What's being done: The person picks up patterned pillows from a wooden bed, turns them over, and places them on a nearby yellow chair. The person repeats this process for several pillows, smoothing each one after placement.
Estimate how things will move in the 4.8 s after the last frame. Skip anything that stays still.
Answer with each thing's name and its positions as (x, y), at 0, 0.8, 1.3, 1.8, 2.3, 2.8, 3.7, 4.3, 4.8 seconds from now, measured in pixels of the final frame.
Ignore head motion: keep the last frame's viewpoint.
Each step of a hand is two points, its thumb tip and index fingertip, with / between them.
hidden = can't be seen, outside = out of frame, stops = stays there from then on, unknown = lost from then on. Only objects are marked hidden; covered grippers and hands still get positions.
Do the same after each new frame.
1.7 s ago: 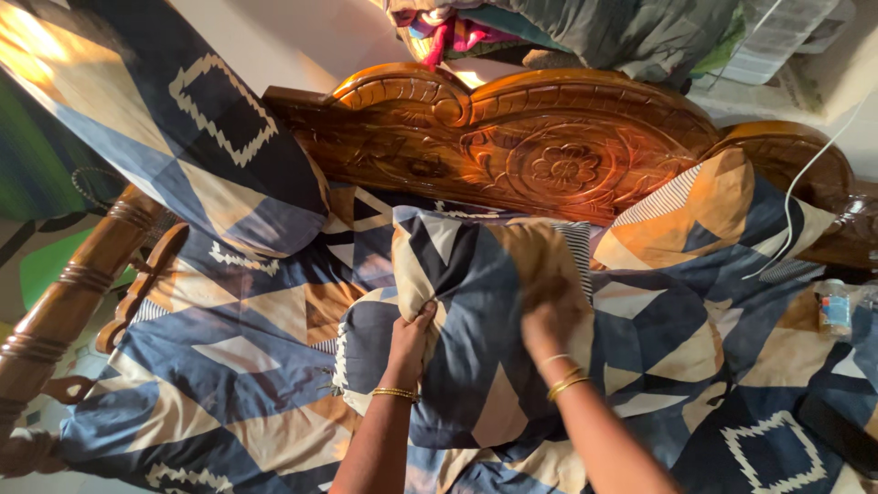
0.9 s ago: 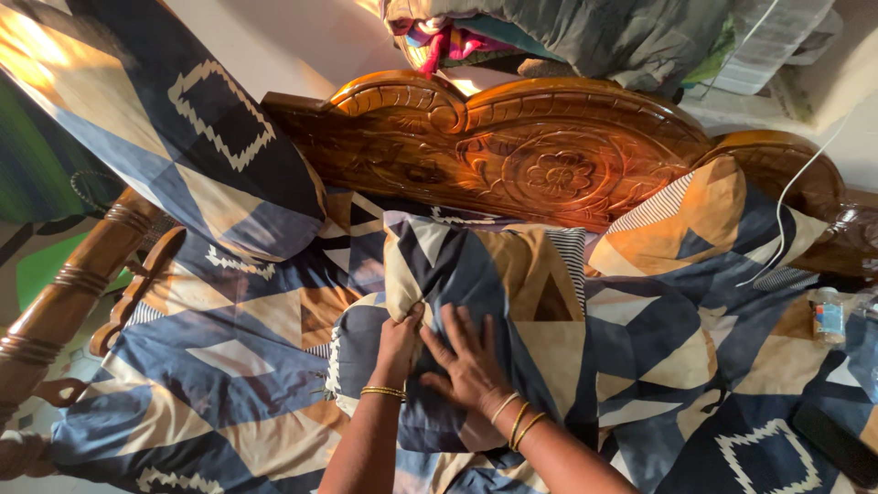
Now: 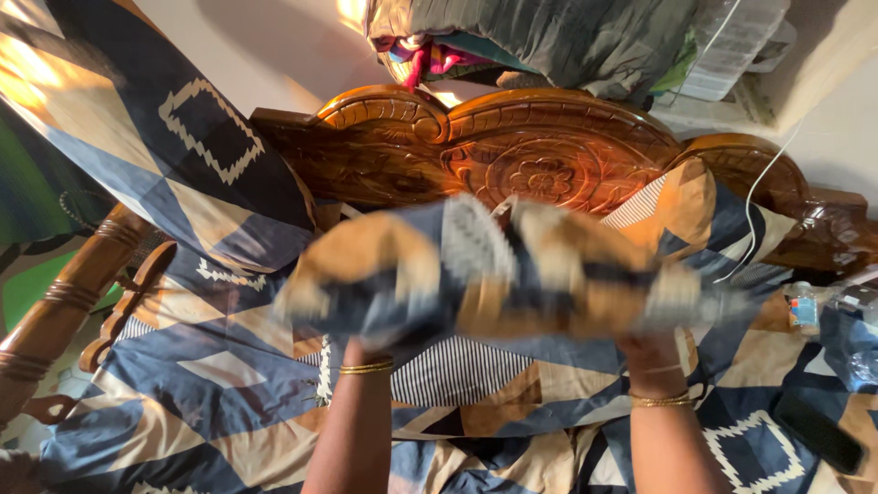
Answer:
square navy and beige diamond-pattern pillow: (501, 274) (461, 361) (449, 367) (455, 367) (453, 364) (461, 361) (465, 363) (487, 291) (504, 322)
left hand: (361, 278)/(394, 266) (413, 312)/(413, 317) (398, 326)/(405, 336) (398, 326)/(406, 330) (387, 331)/(393, 339) (389, 328)/(393, 335) (386, 336)/(388, 346) (332, 296)/(368, 271) (359, 302)/(385, 283)
right hand: (624, 284)/(618, 255) (495, 336)/(512, 311) (434, 351)/(438, 310) (390, 402)/(391, 348) (526, 343)/(549, 319) (454, 348)/(464, 304) (575, 311)/(577, 312) (637, 305)/(604, 282) (641, 295)/(617, 266)

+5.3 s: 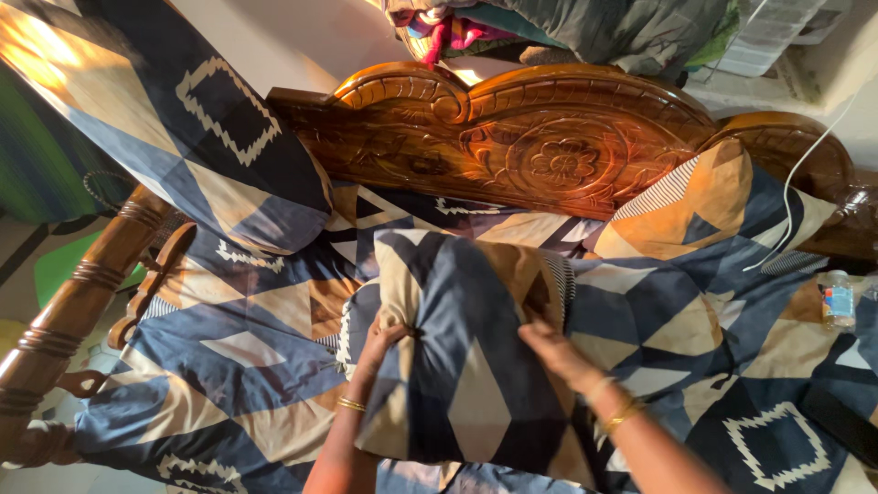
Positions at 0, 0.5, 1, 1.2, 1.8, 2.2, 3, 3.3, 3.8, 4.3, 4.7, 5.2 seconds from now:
square navy and beige diamond-pattern pillow: (473, 350) (478, 348) (482, 349) (471, 325) (408, 295) (361, 308) (262, 406) (208, 466) outside outside outside outside
left hand: (400, 320)/(399, 302) (408, 337)/(409, 313) (419, 322)/(420, 310) (395, 307)/(397, 296) (317, 282)/(325, 296) (244, 316)/(267, 323) (137, 457)/(170, 457) outside outside outside outside outside
right hand: (519, 334)/(521, 327) (479, 318)/(490, 279) (565, 335)/(557, 343) (553, 316)/(552, 311) (483, 270)/(501, 236) (442, 262)/(455, 240) (332, 317)/(341, 284) (275, 358)/(280, 321) (153, 454)/(161, 414) outside outside outside

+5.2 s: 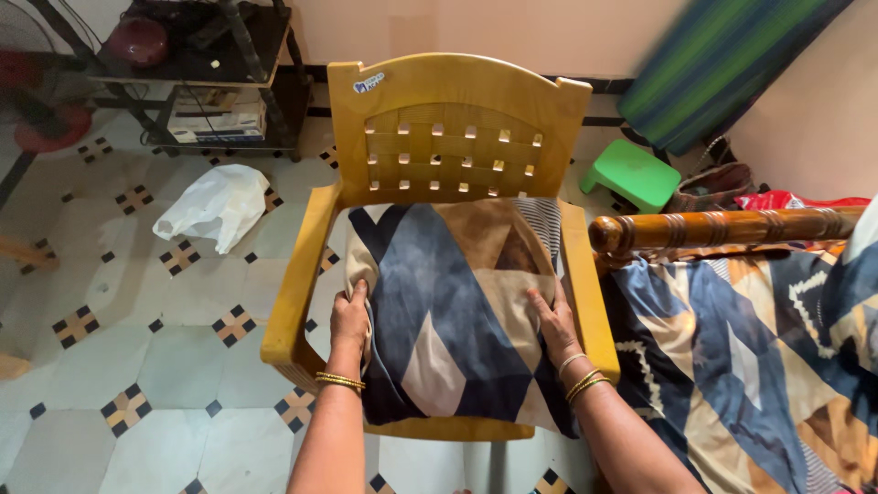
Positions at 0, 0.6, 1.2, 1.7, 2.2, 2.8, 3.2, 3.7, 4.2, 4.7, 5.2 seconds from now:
square navy and beige diamond-pattern pillow: (460, 313) (445, 305) (441, 313) (441, 313) (441, 313) (441, 313) (441, 313) (441, 313) (441, 313) hidden hidden
left hand: (361, 281)/(358, 290) (361, 277)/(358, 290) (391, 266)/(355, 254) (443, 294)/(421, 262) (445, 292)/(422, 261) (490, 255)/(467, 210) (590, 255)/(574, 198) (783, 325)/(790, 252) outside outside outside
right hand: (531, 291)/(542, 272) (511, 284)/(531, 269) (475, 298)/(503, 262) (449, 307)/(464, 269) (451, 305)/(466, 269) (489, 280)/(509, 237) (600, 277)/(633, 234) (787, 349)/(849, 318) outside outside outside

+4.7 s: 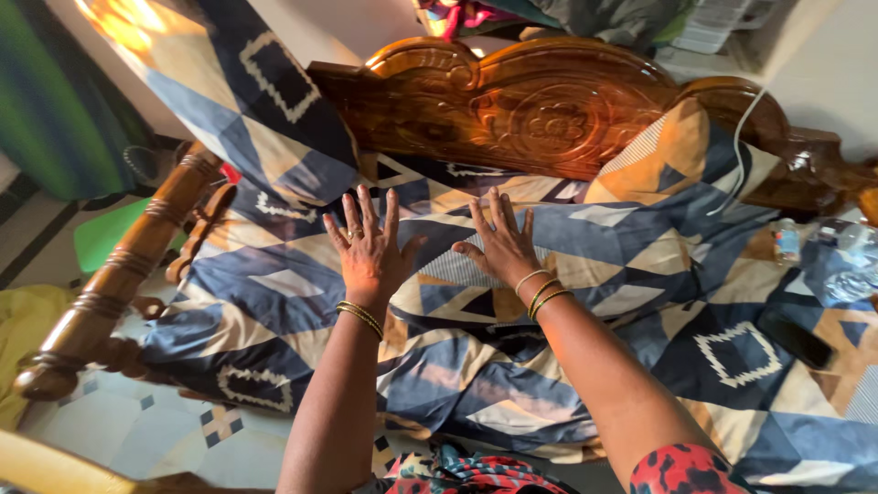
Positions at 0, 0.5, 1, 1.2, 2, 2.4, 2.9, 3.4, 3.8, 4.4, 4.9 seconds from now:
left hand: (424, 240)/(391, 191) (491, 214)/(469, 163) (517, 203)/(502, 153) (529, 203)/(514, 154) (606, 203)/(594, 157) (621, 204)/(610, 157) (635, 195)/(629, 150) (658, 188)/(655, 144) (673, 175)/(668, 133) (700, 154)/(699, 113) (702, 146)/(702, 107)
right hand: (454, 250)/(474, 198) (517, 230)/(544, 185) (547, 222)/(577, 182) (558, 221)/(589, 183) (630, 225)/(663, 189) (650, 219)/(682, 184) (668, 211)/(703, 177) (691, 203)/(724, 170) (702, 181)/(733, 147) (720, 142)/(751, 105) (707, 133)/(737, 94)

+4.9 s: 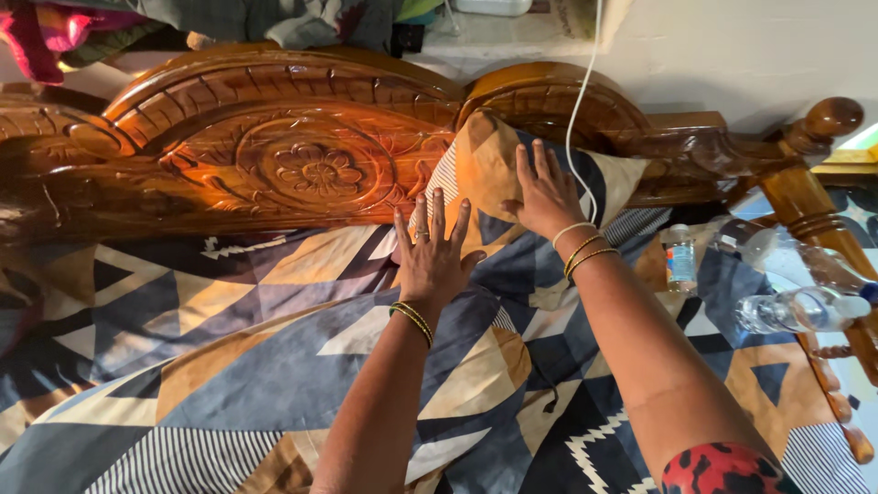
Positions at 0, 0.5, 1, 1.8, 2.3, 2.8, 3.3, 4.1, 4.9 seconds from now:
square orange and navy triangle-pattern pillow: (528, 206) (528, 206) (555, 208) (547, 208) (539, 177) (504, 213) (462, 265) (435, 277) (457, 271)
left hand: (485, 255)/(466, 200) (484, 256)/(466, 204) (482, 255)/(463, 201) (464, 255)/(433, 202) (427, 241)/(364, 214) (384, 271)/(376, 246) (346, 292)/(366, 288) (317, 310)/(341, 312) (304, 290)/(327, 287)
right hand: (501, 207)/(523, 146) (504, 187)/(525, 116) (517, 190)/(544, 119) (588, 141)/(592, 137) (680, 86)/(689, 84) (667, 121)/(661, 113) (567, 174)/(579, 167) (435, 266)/(475, 205) (560, 310)/(554, 265)

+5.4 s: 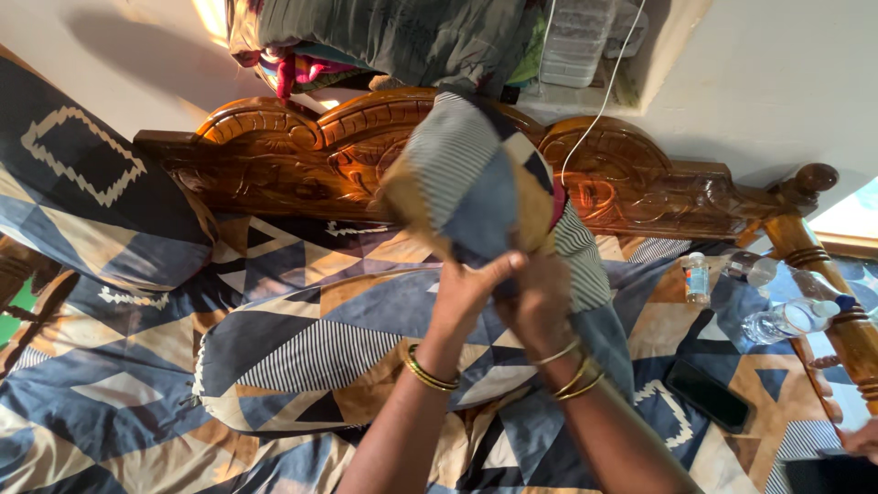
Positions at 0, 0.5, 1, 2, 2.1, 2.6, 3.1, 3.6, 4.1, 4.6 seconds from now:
square orange and navy triangle-pattern pillow: (505, 226) (466, 239) (459, 258) (473, 230) (471, 237) (492, 272) (477, 279) (446, 275) (417, 291) (371, 324)
left hand: (513, 258)/(490, 224) (388, 244)/(417, 234) (401, 256)/(407, 239) (478, 269)/(467, 244) (504, 282)/(492, 233) (447, 261)/(423, 239) (370, 288)/(366, 275) (336, 289)/(343, 288) (314, 313)/(313, 323) (261, 363)/(278, 363)
right hand: (498, 279)/(508, 259) (410, 344)/(410, 274) (464, 219)/(482, 158) (488, 291)/(509, 215) (492, 281)/(507, 222) (592, 240)/(591, 223) (609, 190)/(603, 183) (492, 254)/(565, 191) (459, 253)/(493, 195) (471, 289)/(468, 269)

